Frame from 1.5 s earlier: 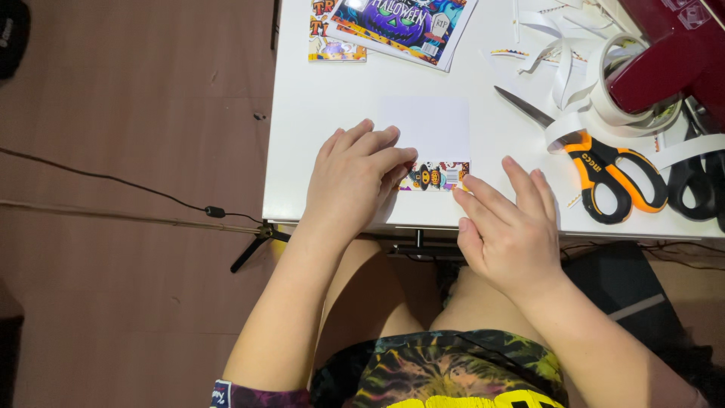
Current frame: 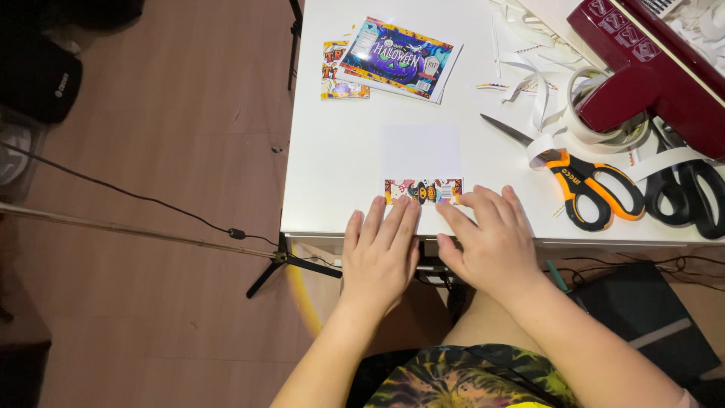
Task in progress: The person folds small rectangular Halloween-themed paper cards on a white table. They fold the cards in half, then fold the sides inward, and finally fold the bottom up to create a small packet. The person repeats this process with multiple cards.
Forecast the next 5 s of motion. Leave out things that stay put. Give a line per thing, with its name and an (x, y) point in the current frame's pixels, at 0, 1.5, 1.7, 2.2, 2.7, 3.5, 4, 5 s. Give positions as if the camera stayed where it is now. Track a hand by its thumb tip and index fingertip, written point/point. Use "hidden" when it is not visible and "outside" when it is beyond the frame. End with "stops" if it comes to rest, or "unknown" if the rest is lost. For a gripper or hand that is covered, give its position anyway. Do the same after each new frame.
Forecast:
white and orange Halloween paper card: (421, 165) (450, 191) (447, 189) (447, 187) (447, 183) (456, 175) (434, 185) (437, 187)
left hand: (415, 237)/(417, 203) (389, 159)/(390, 133) (404, 185)/(408, 167) (414, 191)/(407, 164) (429, 220)/(406, 165) (429, 219)/(407, 164) (430, 216)/(420, 154) (477, 241)/(450, 181)
right hand: (437, 232)/(441, 206) (427, 266)/(425, 238) (412, 252)/(419, 210) (424, 274)/(430, 244) (460, 225)/(501, 192) (476, 197)/(505, 160) (431, 233)/(433, 188) (466, 207)/(460, 185)

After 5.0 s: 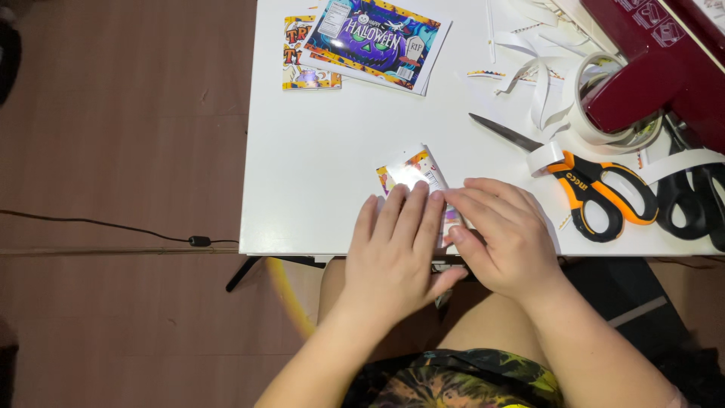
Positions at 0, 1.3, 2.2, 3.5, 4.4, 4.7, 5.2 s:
white and orange Halloween paper card: (421, 199) (426, 173) (435, 179) (431, 212) (435, 212) stops
left hand: (468, 264)/(436, 193) (443, 243)/(453, 202) (437, 203)/(453, 177) (446, 238)/(433, 202) (442, 236)/(435, 208) (440, 237)/(435, 209) (450, 230)/(432, 211)
right hand: (456, 225)/(448, 196) (453, 231)/(448, 189) (455, 216)/(471, 189) (464, 207)/(435, 172) (462, 214)/(440, 177) (462, 215)/(440, 176) (457, 204)/(448, 168)

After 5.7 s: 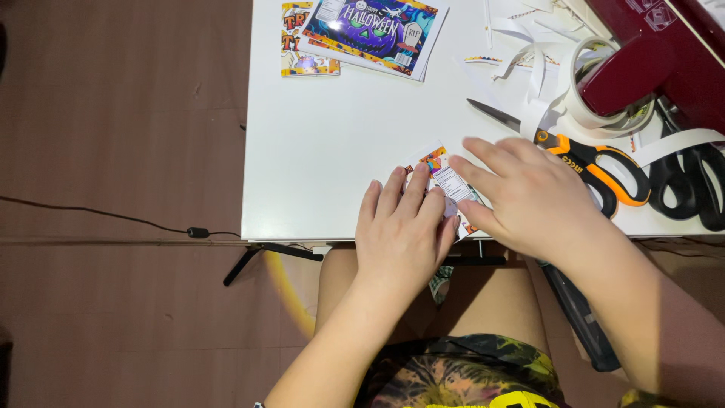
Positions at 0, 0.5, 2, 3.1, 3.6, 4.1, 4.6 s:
left hand: (451, 212)/(433, 197) (485, 259)/(438, 191) (426, 229)/(429, 220) (425, 219)/(435, 189) (425, 230)/(431, 214) (425, 237)/(429, 218) (420, 237)/(427, 221)
right hand: (461, 203)/(453, 159) (516, 274)/(509, 248) (477, 225)/(461, 207) (468, 218)/(474, 180) (471, 224)/(442, 213) (449, 219)/(436, 193) (464, 189)/(453, 162)

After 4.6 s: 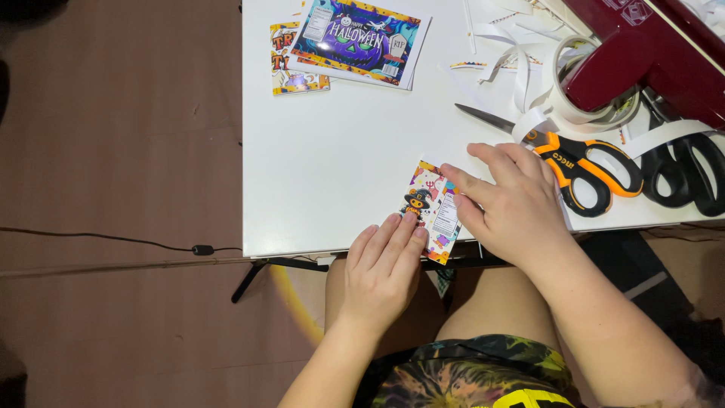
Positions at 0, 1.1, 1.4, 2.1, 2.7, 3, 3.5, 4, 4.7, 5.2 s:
white and orange Halloween paper card: (434, 210) (440, 210) (438, 210) (439, 212) (436, 210) (436, 210) (439, 210) (439, 210) (447, 212) (452, 210)
left hand: (419, 248)/(424, 231) (423, 215)/(419, 178) (416, 209)/(402, 154) (421, 210)/(417, 168) (432, 220)/(418, 166) (430, 221)/(418, 166) (412, 206)/(411, 175) (416, 208)/(415, 172) (418, 208)/(412, 176) (427, 217)/(412, 184)
right hand: (459, 196)/(446, 171) (445, 179)/(438, 166) (446, 179)/(436, 166) (444, 180)/(435, 168) (430, 200)/(432, 160) (427, 199)/(428, 160) (428, 197)/(429, 160) (428, 195)/(427, 160) (449, 193)/(448, 181) (445, 180)/(448, 162)

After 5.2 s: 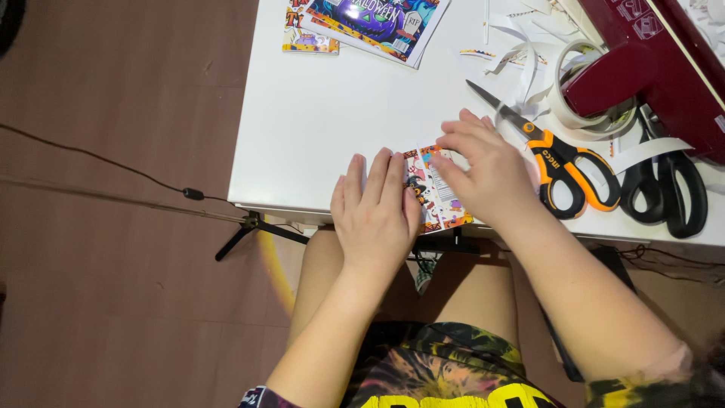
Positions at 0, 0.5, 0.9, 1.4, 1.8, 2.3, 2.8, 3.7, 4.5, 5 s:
white and orange Halloween paper card: (434, 188) (433, 188) (436, 185) (433, 185) (428, 187) (426, 186) (429, 187) (431, 153) stops
left hand: (408, 189)/(399, 155) (410, 189)/(409, 154) (411, 182)/(410, 152) (410, 182)/(390, 141) (402, 169)/(380, 130) (399, 165)/(381, 128) (393, 138)/(380, 115) (395, 138)/(403, 113) (386, 219)/(396, 206) (445, 221)/(427, 151)
right hand: (433, 159)/(439, 142) (420, 174)/(438, 145) (426, 169)/(442, 143) (427, 166)/(442, 142) (421, 175)/(436, 147) (423, 173)/(436, 146) (423, 174)/(437, 146) (425, 136)/(428, 116) (432, 132)/(441, 96) (440, 129)/(428, 119)

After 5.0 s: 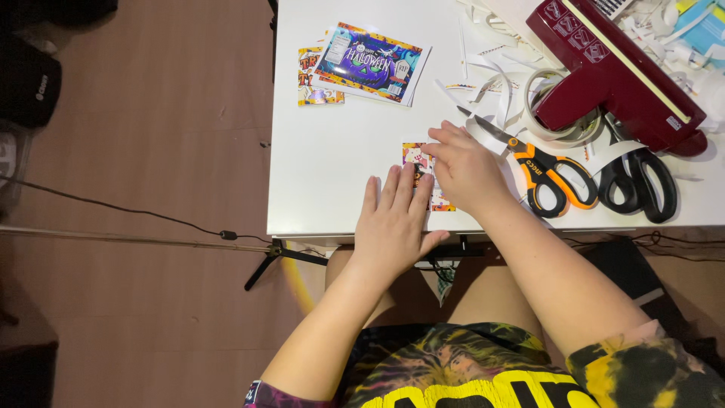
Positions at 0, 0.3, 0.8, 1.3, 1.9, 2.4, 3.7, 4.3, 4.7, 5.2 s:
white and orange Halloween paper card: (428, 177) (429, 177) (426, 191) (398, 185) (405, 183) (403, 184) (391, 209) (392, 207) (344, 172) (293, 147)
curled white paper strip: (478, 128) (478, 128) (485, 90) (479, 128) (479, 128) (464, 150) (448, 151) (448, 151) (448, 151) hidden
left hand: (449, 232)/(427, 176) (448, 233)/(435, 193) (403, 207)/(382, 177) (409, 202)/(400, 171) (419, 214)/(386, 172) (401, 229)/(373, 191) (376, 235)/(370, 215) (370, 242)/(362, 218) (353, 202)/(326, 171) (301, 181)/(260, 152)
right hand: (436, 155)/(424, 148) (438, 158)/(424, 145) (498, 137)/(478, 111) (414, 190)/(396, 164) (424, 171)/(417, 146) (403, 222)/(401, 185) (425, 237)/(433, 192) (415, 233)/(425, 191) (388, 205)/(393, 157) (359, 100)/(354, 68)

